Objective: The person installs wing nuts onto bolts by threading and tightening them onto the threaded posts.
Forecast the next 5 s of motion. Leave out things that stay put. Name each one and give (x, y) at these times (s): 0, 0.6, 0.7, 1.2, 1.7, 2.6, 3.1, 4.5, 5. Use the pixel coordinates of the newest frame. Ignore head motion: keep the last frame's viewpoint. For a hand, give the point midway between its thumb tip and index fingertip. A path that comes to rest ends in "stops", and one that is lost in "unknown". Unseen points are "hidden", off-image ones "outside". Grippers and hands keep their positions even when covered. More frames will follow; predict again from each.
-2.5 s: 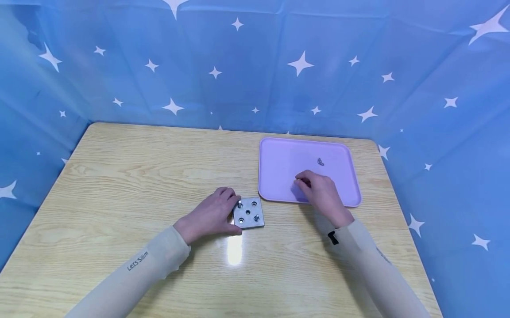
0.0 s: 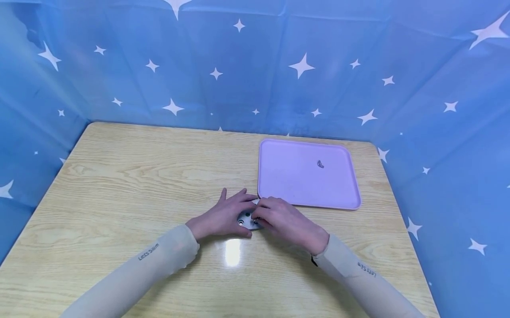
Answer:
left hand: (261, 222) (254, 215) stops

